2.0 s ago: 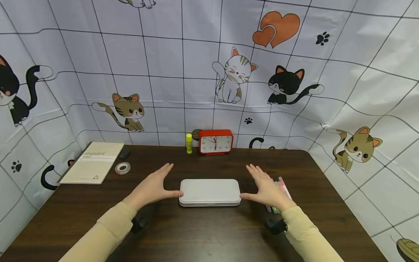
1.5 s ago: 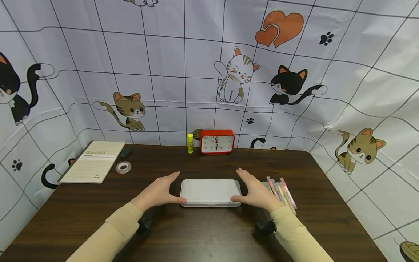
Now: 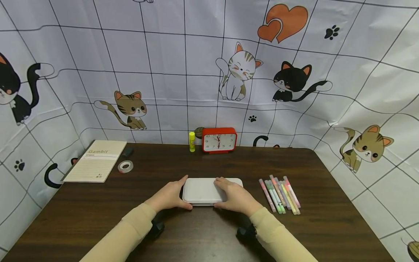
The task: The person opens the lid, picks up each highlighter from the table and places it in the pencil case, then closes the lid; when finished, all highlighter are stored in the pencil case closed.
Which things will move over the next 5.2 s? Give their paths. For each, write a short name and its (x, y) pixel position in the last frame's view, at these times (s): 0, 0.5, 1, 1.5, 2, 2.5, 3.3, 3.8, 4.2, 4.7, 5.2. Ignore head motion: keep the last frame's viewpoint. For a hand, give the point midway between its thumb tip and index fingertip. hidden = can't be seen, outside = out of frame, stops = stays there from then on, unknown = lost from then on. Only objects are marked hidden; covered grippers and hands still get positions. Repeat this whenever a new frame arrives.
right hand: (212, 193) (212, 193) (213, 195) (215, 198) (216, 198) (216, 201) (214, 198) (216, 196) (216, 191) (216, 185) (222, 183)

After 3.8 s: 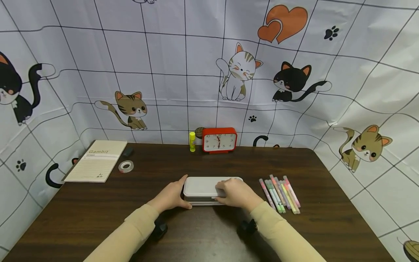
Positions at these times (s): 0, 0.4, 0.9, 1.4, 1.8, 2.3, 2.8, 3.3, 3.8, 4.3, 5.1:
right hand: (216, 196) (217, 191) (217, 185) (222, 183) (230, 178) (237, 173) (239, 168) (237, 162) (236, 159) (236, 158) (240, 159)

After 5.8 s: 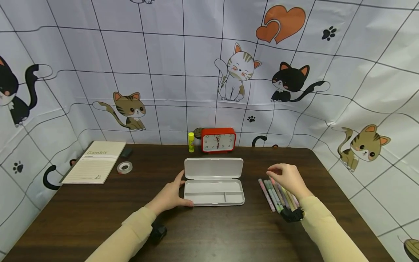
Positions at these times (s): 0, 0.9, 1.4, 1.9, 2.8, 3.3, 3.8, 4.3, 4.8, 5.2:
pink highlighter: hidden (291, 191) (295, 192) (296, 192) (292, 187) (275, 183) (256, 183) (241, 182) (226, 183) (222, 185)
right hand: (264, 172) (288, 190) (292, 192) (294, 193) (287, 187) (272, 183) (253, 183) (236, 182) (225, 183) (222, 182)

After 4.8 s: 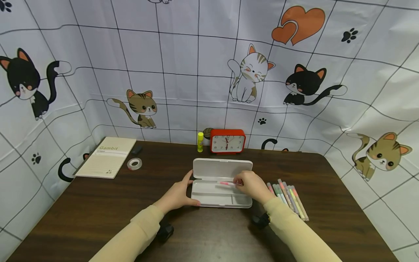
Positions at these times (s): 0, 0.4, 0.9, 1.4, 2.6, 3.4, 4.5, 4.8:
right hand: (233, 185) (230, 183) (233, 182) (241, 182) (276, 187) (292, 195) (300, 200) (300, 199)

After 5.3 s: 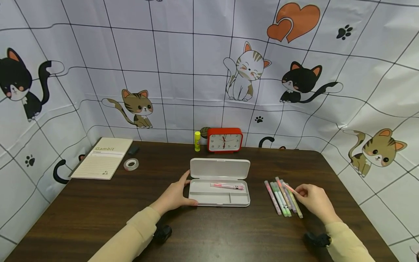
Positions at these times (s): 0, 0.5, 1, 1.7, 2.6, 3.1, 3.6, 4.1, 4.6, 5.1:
orange highlighter: (300, 195) (291, 192) (274, 189) (251, 187) (226, 188) stops
right hand: (291, 193) (283, 190) (267, 187) (243, 186) (222, 186) (228, 184) (241, 185) (255, 186) (273, 189) (287, 194)

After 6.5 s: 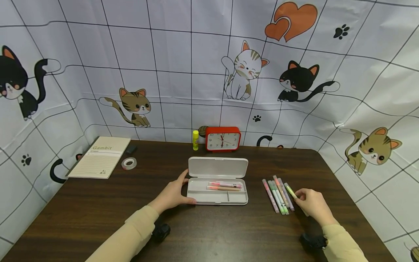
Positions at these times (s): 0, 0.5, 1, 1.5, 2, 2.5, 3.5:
yellow highlighter: (297, 199) (297, 196) (289, 193) (274, 188) (257, 187) (241, 187) (225, 187)
right hand: (292, 197) (292, 195) (283, 192) (269, 187) (251, 186) (238, 187) (226, 183)

